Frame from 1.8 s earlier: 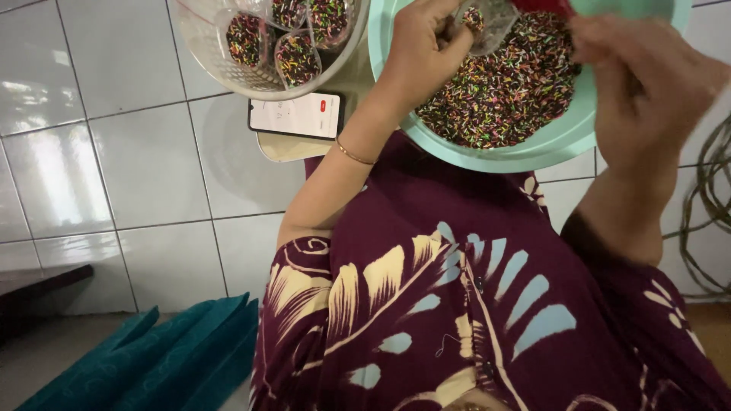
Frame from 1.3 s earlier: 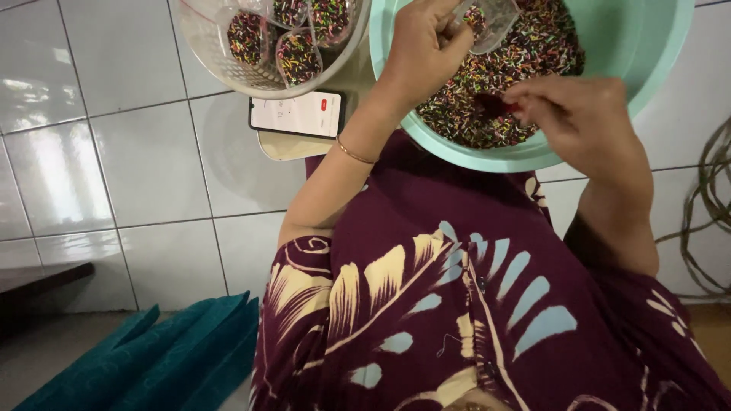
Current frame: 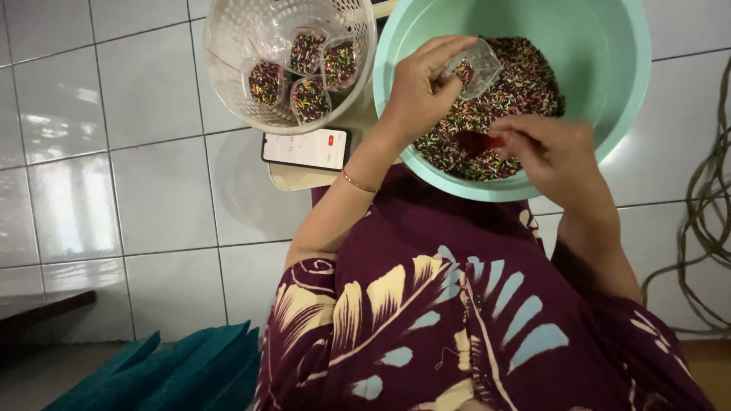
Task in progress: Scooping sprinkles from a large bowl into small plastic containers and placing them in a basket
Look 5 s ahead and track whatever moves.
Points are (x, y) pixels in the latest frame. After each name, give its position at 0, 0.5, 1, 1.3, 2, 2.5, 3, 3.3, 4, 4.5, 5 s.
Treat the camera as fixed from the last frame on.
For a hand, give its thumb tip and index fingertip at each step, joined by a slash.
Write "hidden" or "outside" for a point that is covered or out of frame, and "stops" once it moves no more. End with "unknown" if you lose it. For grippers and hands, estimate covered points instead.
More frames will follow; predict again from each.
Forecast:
red plastic spoon: (487, 143) (540, 79) (498, 116) (468, 150) (515, 62) (502, 69) hidden hidden hidden (505, 113) (508, 124)
small clear plastic bag: (474, 69) (473, 69) (472, 65) (473, 67) (472, 68) (463, 75) (463, 80) (466, 75) (478, 65) stops
left hand: (452, 78)/(478, 42) (454, 78)/(478, 40) (452, 75)/(474, 36) (453, 75)/(479, 40) (452, 77)/(473, 37) (447, 74)/(471, 53) (447, 69)/(476, 60) (445, 70)/(470, 70) (465, 82)/(488, 64) (465, 78)/(474, 77) (464, 78)/(473, 75)
right hand: (503, 138)/(492, 127) (603, 66)/(586, 61) (528, 122)/(521, 112) (487, 148)/(475, 137) (549, 72)/(540, 63) (526, 94)/(515, 80) (508, 95)/(469, 79) (518, 88)/(482, 79) (515, 62)/(507, 63) (521, 108)/(515, 96) (538, 104)/(525, 102)

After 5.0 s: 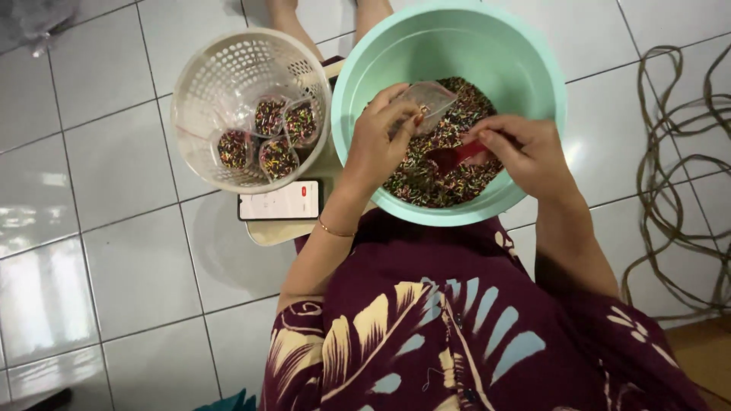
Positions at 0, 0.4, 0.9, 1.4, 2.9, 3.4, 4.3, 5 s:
red plastic spoon: (459, 154) (488, 111) (475, 121) (439, 152) (487, 112) (469, 170) (474, 95) (477, 126)
right hand: (480, 135)/(469, 134) (545, 84)/(527, 87) (513, 124)/(502, 121) (455, 158)/(443, 153) (528, 118)/(511, 113) (483, 157)/(472, 151) (505, 105)/(495, 100) (482, 111)/(480, 101)

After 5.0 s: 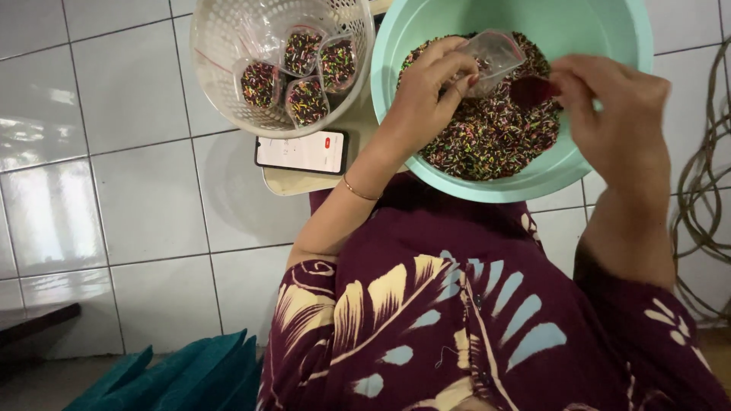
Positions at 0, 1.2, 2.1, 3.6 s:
red plastic spoon: (541, 91) (530, 39) (510, 134) (514, 132)
right hand: (552, 74)/(553, 61) (570, 46)/(558, 44) (551, 114)/(537, 110) (560, 111)/(543, 111)

